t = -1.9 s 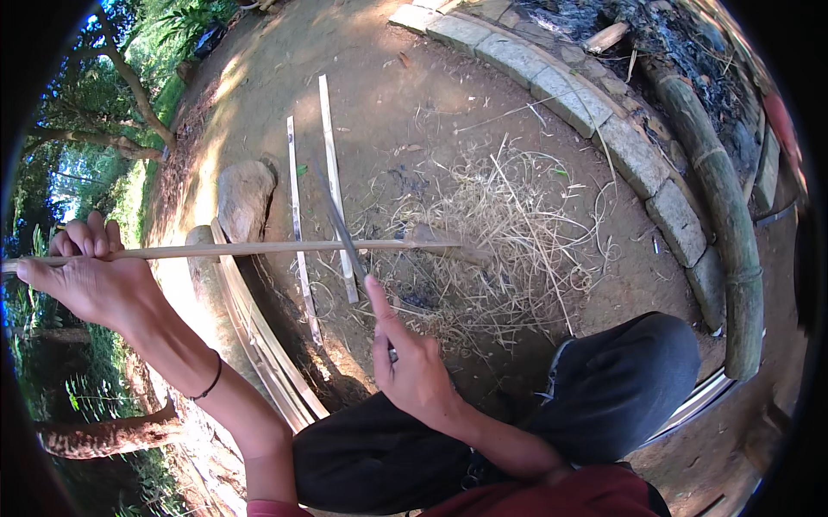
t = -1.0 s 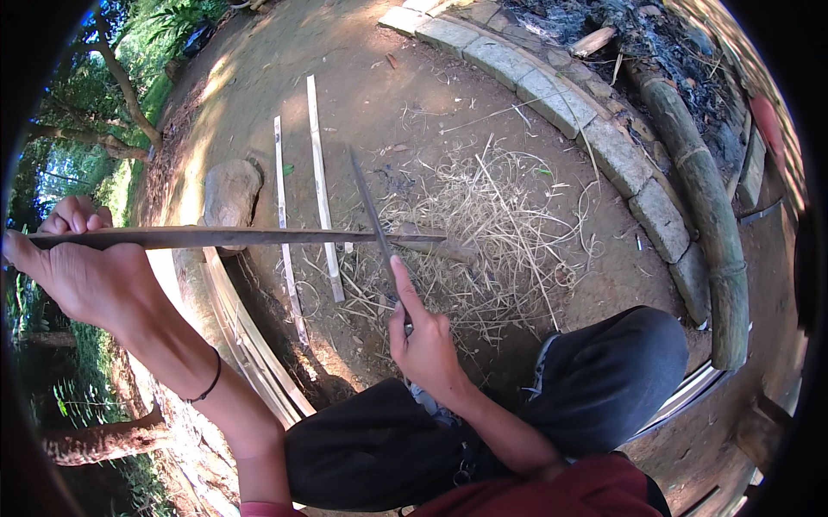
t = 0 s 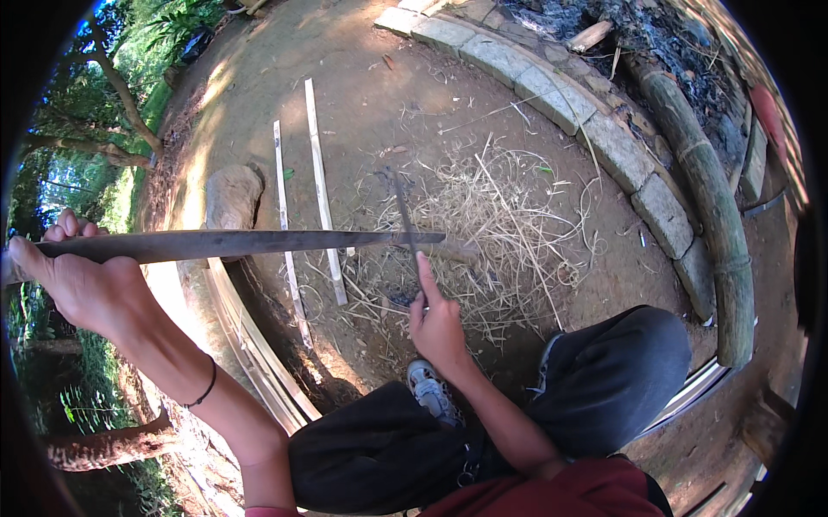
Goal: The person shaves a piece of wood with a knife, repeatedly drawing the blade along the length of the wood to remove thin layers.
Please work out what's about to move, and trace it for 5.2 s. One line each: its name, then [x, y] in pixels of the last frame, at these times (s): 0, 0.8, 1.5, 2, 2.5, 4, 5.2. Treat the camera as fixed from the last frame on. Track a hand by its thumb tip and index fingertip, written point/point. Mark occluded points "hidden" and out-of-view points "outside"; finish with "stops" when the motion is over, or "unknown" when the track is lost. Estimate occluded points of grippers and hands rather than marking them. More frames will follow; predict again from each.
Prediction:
long flat bamboo strip: [226, 243] [190, 225] [201, 228] [178, 231] [139, 231] [155, 219] [204, 217]
long knife with wooden handle: [414, 258] [377, 260] [413, 267] [396, 262] [320, 247] [418, 270] [400, 266]
right hand: [421, 303]/[427, 255] [398, 316]/[402, 252] [417, 313]/[422, 257] [409, 304]/[410, 242] [353, 322]/[333, 237] [428, 301]/[425, 243] [420, 320]/[421, 262]

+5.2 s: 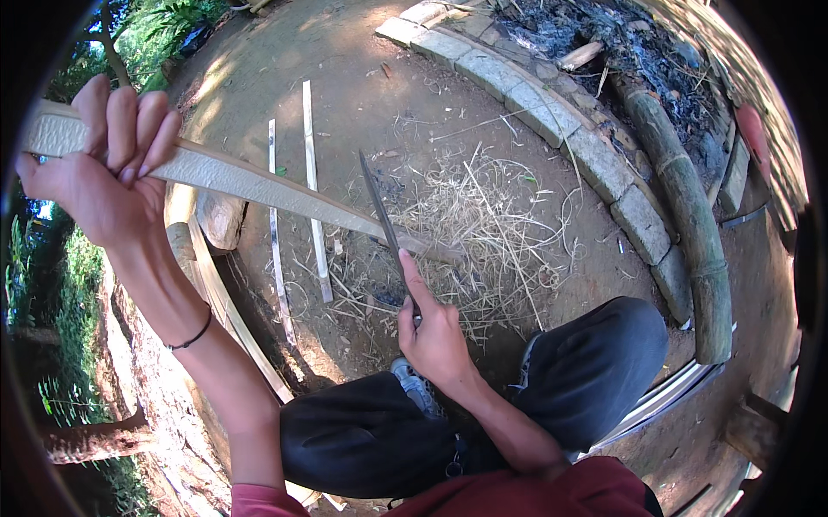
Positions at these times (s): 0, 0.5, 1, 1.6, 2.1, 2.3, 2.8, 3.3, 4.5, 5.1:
long flat bamboo strip: [233, 177] [255, 167] [242, 164] [231, 169] [236, 171] [211, 163] [228, 178] [235, 193] [244, 190] [261, 195]
long knife with wooden handle: [397, 256] [426, 258] [438, 270] [420, 257] [425, 256] [420, 252] [429, 260] [413, 252] [426, 267] [439, 274]
right hand: [413, 309]/[418, 252] [427, 302]/[436, 259] [438, 301]/[446, 266] [425, 296]/[434, 255] [424, 291]/[435, 251] [423, 290]/[430, 252] [425, 290]/[433, 253] [419, 291]/[428, 253] [431, 302]/[439, 269] [439, 308]/[447, 275]

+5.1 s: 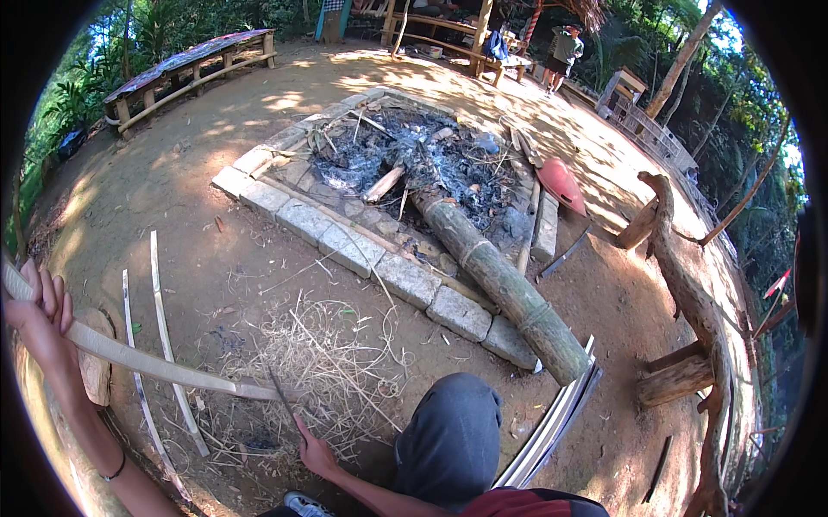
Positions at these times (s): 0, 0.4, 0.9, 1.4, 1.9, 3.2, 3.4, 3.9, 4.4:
long flat bamboo strip: [129, 357] [133, 359] [125, 355] [133, 360] [128, 362] [133, 373] [129, 373] [130, 371] [136, 361]
long knife with wooden handle: [291, 414] [289, 411] [294, 415] [296, 417] [291, 416] [263, 398] [253, 399] [267, 398] [281, 395]
right hand: [302, 442]/[298, 413] [301, 436]/[297, 406] [298, 430]/[297, 405] [294, 430]/[298, 405] [291, 431]/[293, 404] [283, 437]/[276, 399] [276, 443]/[267, 403] [286, 438]/[279, 403] [293, 430]/[291, 398]

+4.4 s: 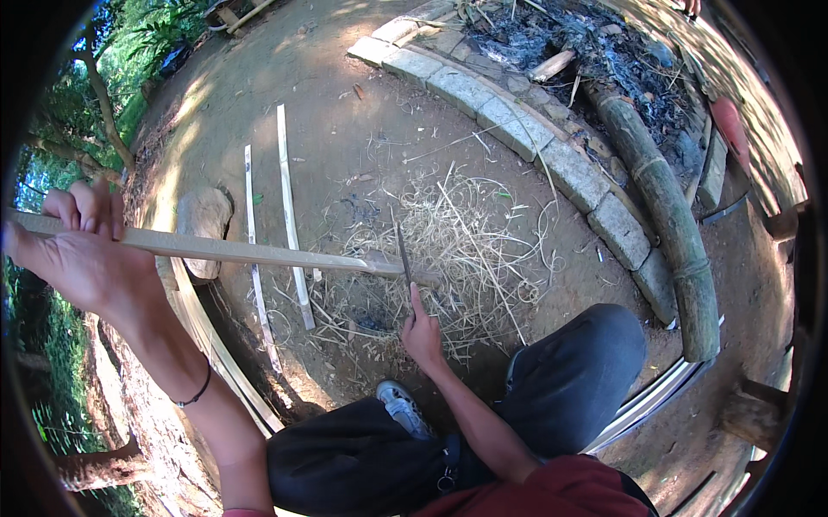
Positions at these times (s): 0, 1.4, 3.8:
long flat bamboo strip: [213, 249] [181, 244] [250, 225]
long knife with wooden handle: [408, 278] [418, 281] [423, 320]
right hand: [411, 318]/[418, 283] [418, 308]/[427, 274] [376, 150]/[358, 155]

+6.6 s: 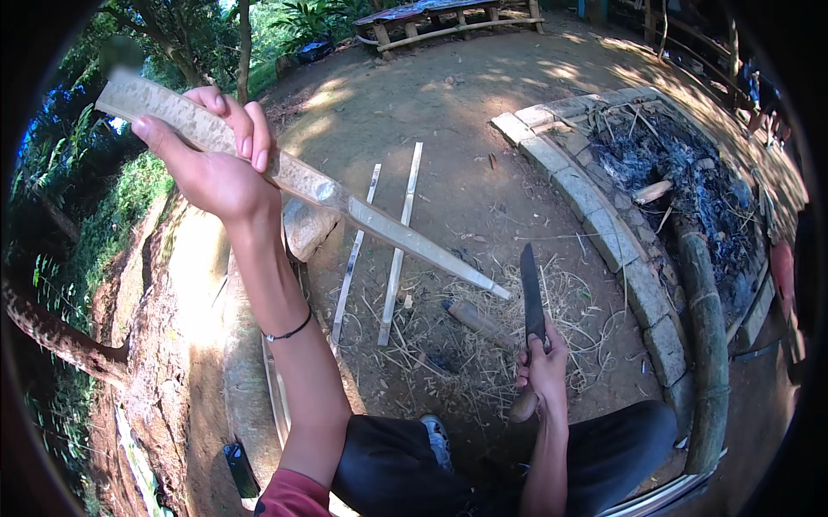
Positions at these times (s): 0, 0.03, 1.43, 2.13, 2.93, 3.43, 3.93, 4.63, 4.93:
long flat bamboo strip: [330, 196] [334, 196] [454, 110] [474, 90] [489, 104] [446, 143] [394, 187] [363, 215] [359, 214]
long knife with wooden handle: [534, 326] [539, 319] [508, 200] [471, 155] [509, 202] [497, 230] [454, 237] [448, 249] [465, 252]
left hand: [133, 126]/[221, 104] [134, 125]/[222, 104] outside unknown
right hand: [531, 338]/[540, 315] [533, 335]/[542, 307] [498, 261]/[513, 185] [483, 276]/[502, 180] [496, 281]/[520, 205] [484, 290]/[504, 227] [464, 304]/[477, 244] [455, 308]/[466, 252] [463, 302]/[477, 254]

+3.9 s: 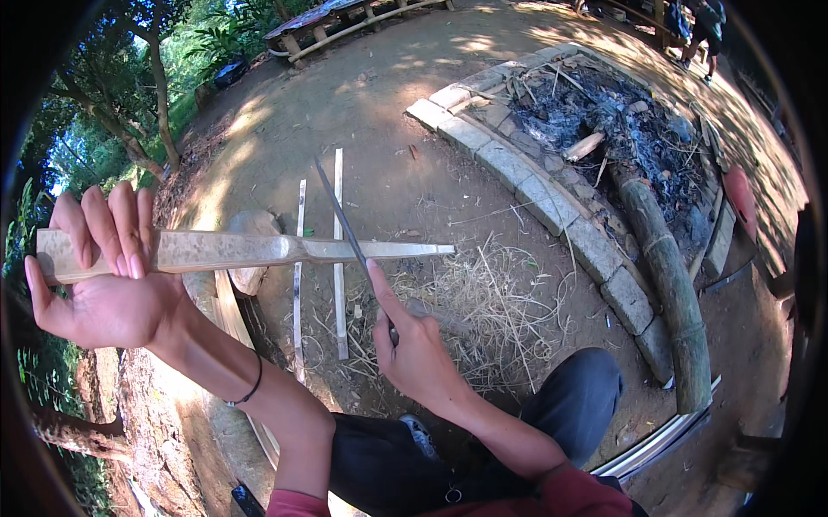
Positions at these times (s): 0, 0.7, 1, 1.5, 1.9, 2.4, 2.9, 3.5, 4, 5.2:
long flat bamboo strip: [272, 249] [265, 270] [263, 268] [270, 270] [270, 267] [267, 262] [264, 262] [239, 238] [339, 161] [344, 212]
long knife with wooden handle: [362, 261] [364, 271] [384, 267] [377, 268] [384, 271] [406, 267] [412, 262] [432, 278] [446, 275] [432, 271]
left hand: [33, 264]/[85, 262] [52, 308]/[88, 296] [53, 305]/[86, 298] [51, 289]/[85, 292] [54, 284]/[86, 289] [57, 270]/[92, 280] [53, 278]/[93, 283] [42, 203]/[87, 217] [232, 85]/[288, 95] [208, 158]/[256, 181]
right hand: [391, 320]/[389, 260] [387, 323]/[383, 268] [396, 313]/[398, 264] [396, 316]/[398, 268] [401, 313]/[402, 269] [412, 306]/[415, 265] [417, 301]/[419, 261] [438, 299]/[439, 265] [444, 302]/[456, 261] [432, 307]/[441, 268]

